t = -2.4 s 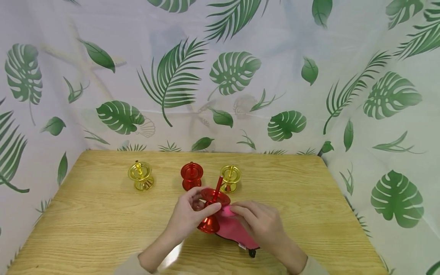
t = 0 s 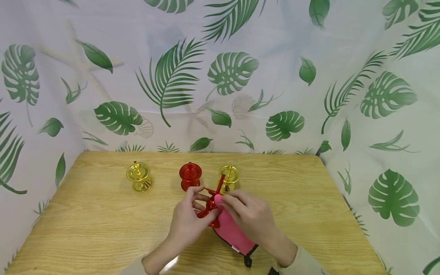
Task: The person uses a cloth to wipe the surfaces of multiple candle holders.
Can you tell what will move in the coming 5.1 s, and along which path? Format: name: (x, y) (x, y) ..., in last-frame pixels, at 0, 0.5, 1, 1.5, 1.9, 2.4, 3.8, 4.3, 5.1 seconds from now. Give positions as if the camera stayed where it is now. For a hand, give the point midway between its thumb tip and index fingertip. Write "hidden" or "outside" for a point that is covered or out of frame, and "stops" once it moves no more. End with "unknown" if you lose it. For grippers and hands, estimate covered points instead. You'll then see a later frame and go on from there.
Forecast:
red metallic candle holder: (212, 206) (214, 204) (216, 204) (212, 204) (210, 203) (210, 201) (221, 226) (221, 228) (212, 222)
pink cloth with black trim: (232, 229) (232, 225) (235, 227) (231, 231) (228, 233) (231, 226) (245, 223) (247, 222) (235, 203)
left hand: (220, 193) (219, 192) (224, 192) (221, 192) (220, 191) (219, 187) (229, 220) (229, 221) (224, 215)
right hand: (226, 196) (234, 196) (235, 198) (229, 198) (225, 198) (232, 196) (239, 198) (240, 207) (237, 220)

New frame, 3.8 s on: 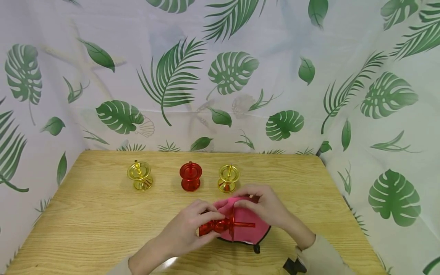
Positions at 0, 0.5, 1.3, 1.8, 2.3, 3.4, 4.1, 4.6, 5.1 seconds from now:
red metallic candle holder: (220, 225) (220, 226) (211, 220) (212, 218) (216, 223) (213, 221) (213, 222) (213, 224) (208, 208)
pink cloth with black trim: (244, 222) (246, 221) (234, 201) (238, 201) (234, 215) (227, 201) (231, 205) (238, 220) (240, 215)
left hand: (228, 218) (228, 219) (223, 213) (224, 213) (223, 216) (223, 215) (223, 216) (223, 218) (218, 204)
right hand: (238, 197) (239, 206) (236, 218) (234, 224) (235, 208) (235, 217) (236, 225) (240, 200) (249, 188)

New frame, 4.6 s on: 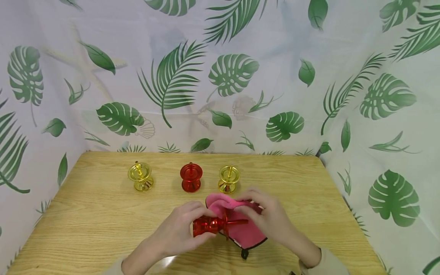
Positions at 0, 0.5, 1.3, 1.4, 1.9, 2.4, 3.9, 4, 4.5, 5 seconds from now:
red metallic candle holder: (214, 225) (209, 209) (212, 199) (215, 200) (216, 205) (216, 204) (217, 208) (217, 206) stops
pink cloth with black trim: (239, 220) (240, 215) (234, 220) (235, 219) (236, 221) (236, 218) (237, 225) (236, 223) (232, 211) (235, 219)
left hand: (223, 219) (218, 204) (221, 192) stops
right hand: (241, 200) (249, 188) (247, 190) (247, 190) (242, 192) (238, 193) (237, 195) (237, 196) (235, 207) (236, 199)

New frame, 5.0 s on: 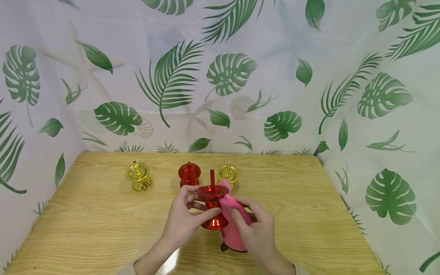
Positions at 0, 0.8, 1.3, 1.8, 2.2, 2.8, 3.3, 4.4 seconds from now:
pink cloth with black trim: (233, 218) (234, 223) (233, 213) (231, 206) (232, 211) (236, 222) (237, 224) (231, 202)
right hand: (235, 198) (237, 194) (234, 201) (232, 212) (233, 206) (238, 196) (237, 197) (232, 212)

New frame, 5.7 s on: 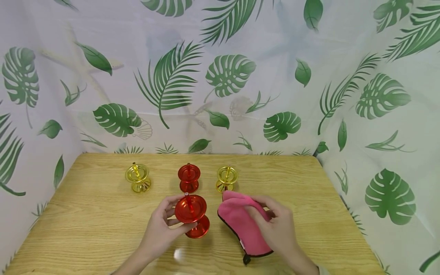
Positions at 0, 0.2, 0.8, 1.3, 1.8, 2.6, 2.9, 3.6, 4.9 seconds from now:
red metallic candle holder: (192, 215) (181, 215) (148, 216) (132, 218) stops
pink cloth with black trim: (245, 224) (250, 223) (260, 223) (262, 223) stops
left hand: (201, 203) (190, 205) (160, 205) (144, 208) (142, 209) (124, 193) (130, 183) (147, 174) (147, 173)
right hand: (251, 197) (256, 197) (265, 196) (267, 196) stops

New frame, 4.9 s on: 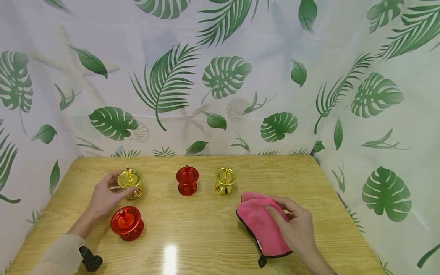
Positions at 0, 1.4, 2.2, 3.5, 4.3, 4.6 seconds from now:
pink cloth with black trim: (264, 224) (258, 218) (242, 218) (244, 229) (230, 218) (230, 209)
gold metallic candle holder: (131, 183) (140, 178) (192, 208) (208, 224) stops
left hand: (145, 176) (154, 174) (204, 199) (224, 216) (226, 218) (227, 220)
right hand: (269, 197) (265, 192) (250, 191) (232, 209) (226, 218) (225, 221)

